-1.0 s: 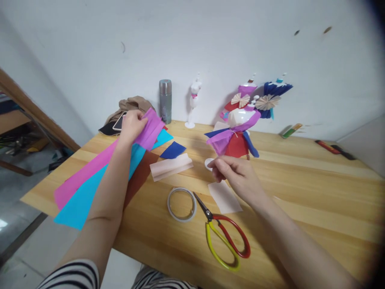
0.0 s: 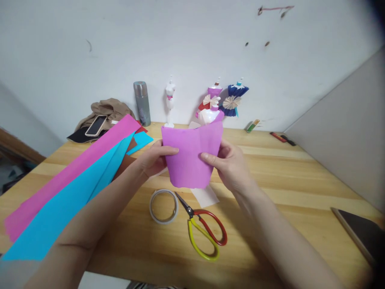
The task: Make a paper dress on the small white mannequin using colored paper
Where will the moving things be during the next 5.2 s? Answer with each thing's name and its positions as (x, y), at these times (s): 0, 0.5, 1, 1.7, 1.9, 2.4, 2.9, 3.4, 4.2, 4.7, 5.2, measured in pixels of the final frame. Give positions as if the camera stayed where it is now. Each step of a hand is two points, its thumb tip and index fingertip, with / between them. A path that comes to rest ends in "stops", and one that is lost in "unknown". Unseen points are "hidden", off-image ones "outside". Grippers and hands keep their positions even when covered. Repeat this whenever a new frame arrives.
purple crepe paper piece: (191, 156) (193, 163) (187, 145) (204, 134) (209, 127) (186, 124) (178, 171) (184, 168) (185, 161) (186, 163) (188, 167)
left hand: (182, 150)/(190, 139) (194, 161)/(199, 147) (182, 141)/(182, 129) (173, 147)/(180, 138) (172, 143)/(176, 136) (159, 126)/(157, 121) (181, 169)/(173, 176) (172, 156)/(166, 155) (172, 136)/(175, 137) (171, 137)/(172, 134) (169, 141)/(173, 141)
right hand: (197, 154)/(200, 141) (198, 152)/(200, 146) (202, 151)/(205, 147) (237, 132)/(242, 136) (248, 130)/(254, 133) (230, 139)/(228, 133) (187, 175)/(185, 147) (206, 151)/(207, 150) (213, 147)/(215, 147) (216, 147)/(218, 139) (224, 140)/(218, 147)

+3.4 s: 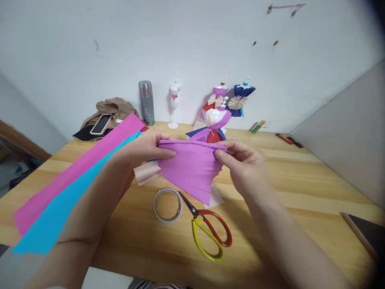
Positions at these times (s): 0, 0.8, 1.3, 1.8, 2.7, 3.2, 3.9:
left hand: (178, 155)/(173, 154) (179, 135)/(182, 136) (179, 136)/(179, 133) (176, 141)/(180, 140) (182, 145)/(181, 142) (184, 145)/(179, 145) (184, 140)/(175, 146)
right hand: (213, 151)/(214, 150) (220, 147)/(223, 146) (224, 147)/(226, 139) (232, 140)/(226, 147) (216, 146)/(220, 136) (214, 146)/(217, 147) (218, 139)/(224, 148)

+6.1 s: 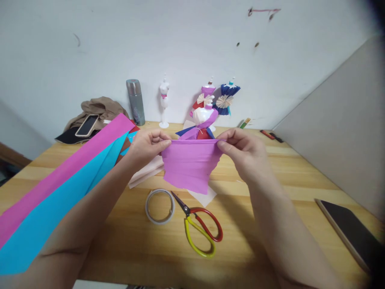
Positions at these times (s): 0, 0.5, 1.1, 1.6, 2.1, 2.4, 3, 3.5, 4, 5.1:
purple crepe paper piece: (191, 163) (195, 162) (204, 160) (199, 174) (195, 177) (190, 174) (142, 100) (160, 131) (162, 140) (157, 138)
scissors with red and yellow handles: (195, 222) (195, 222) (195, 222) (195, 222) (195, 222) (195, 222) (195, 222) (194, 225) (198, 207) (191, 181)
left hand: (172, 142)/(169, 144) (174, 141)/(170, 142) (182, 143)/(177, 144) (195, 163)/(189, 170) (183, 170)/(171, 176) (179, 167)/(172, 164) (117, 111)/(121, 107) (155, 126)/(154, 125) (155, 125)/(151, 130) (152, 122)/(152, 126)
right hand: (214, 142)/(220, 144) (217, 140)/(222, 141) (227, 138)/(235, 140) (206, 157)/(212, 159) (208, 151)/(211, 151) (210, 148)/(209, 144) (192, 184)/(197, 189) (211, 236)/(190, 207) (200, 220)/(187, 196) (185, 178)/(177, 176)

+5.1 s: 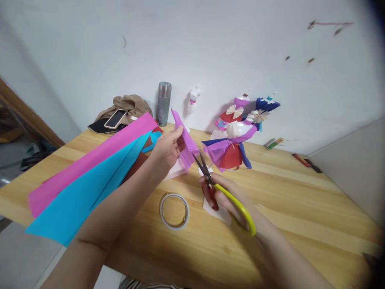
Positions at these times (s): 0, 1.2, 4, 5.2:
purple crepe paper piece: (185, 142) (191, 146) (191, 155) (195, 156)
scissors with red and yellow handles: (219, 194) (215, 182) stops
left hand: (183, 125)/(183, 129) (191, 133)/(191, 137) (186, 141)/(188, 141) (195, 141)/(197, 146)
right hand: (214, 190)/(201, 184) (210, 176)/(199, 177) (194, 180)/(203, 185) (206, 175)/(204, 184)

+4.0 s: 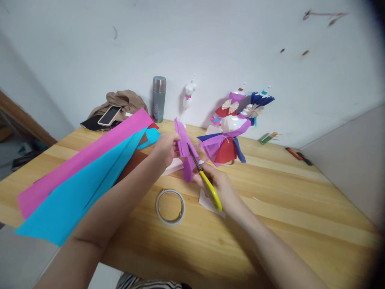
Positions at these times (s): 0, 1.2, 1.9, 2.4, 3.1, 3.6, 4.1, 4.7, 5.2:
scissors with red and yellow handles: (205, 177) (207, 177) (207, 177) (207, 178) (206, 180) (207, 180) (206, 179) (208, 182) (209, 184)
left hand: (181, 137)/(183, 137) (190, 137)/(192, 142) (189, 138)/(191, 142) (187, 132)/(188, 139) (188, 135)/(188, 139) (194, 135)/(191, 143) (187, 130)/(188, 140) (188, 137)/(190, 144) (194, 139)/(192, 145)
right hand: (189, 176)/(198, 180) (200, 170)/(199, 179) (199, 169)/(200, 182) unknown

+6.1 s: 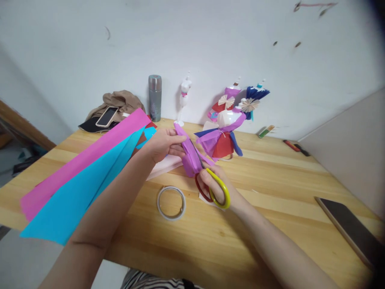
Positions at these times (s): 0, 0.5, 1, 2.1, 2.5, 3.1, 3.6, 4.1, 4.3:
purple crepe paper piece: (190, 154) (192, 155) (193, 155) (197, 159) (196, 159) (198, 161) (197, 165) (197, 170) (198, 171)
scissors with red and yellow handles: (208, 177) (211, 177) (219, 177) (222, 182) (220, 181) (221, 180) (220, 182) stops
left hand: (190, 139)/(189, 142) (194, 140)/(193, 144) (195, 141)/(193, 141) (203, 150)/(200, 151) (204, 150)/(199, 151) (206, 156)/(203, 157) (202, 165)/(204, 161) (205, 171)/(203, 169) (207, 171)/(203, 170)
right hand: (198, 169)/(199, 181) (205, 171)/(202, 185) (216, 172)/(209, 184) (217, 177)/(209, 186) (213, 175)/(206, 186) (211, 176)/(208, 183) (213, 178)/(204, 182) (214, 182)/(202, 183) (215, 181)/(203, 183)

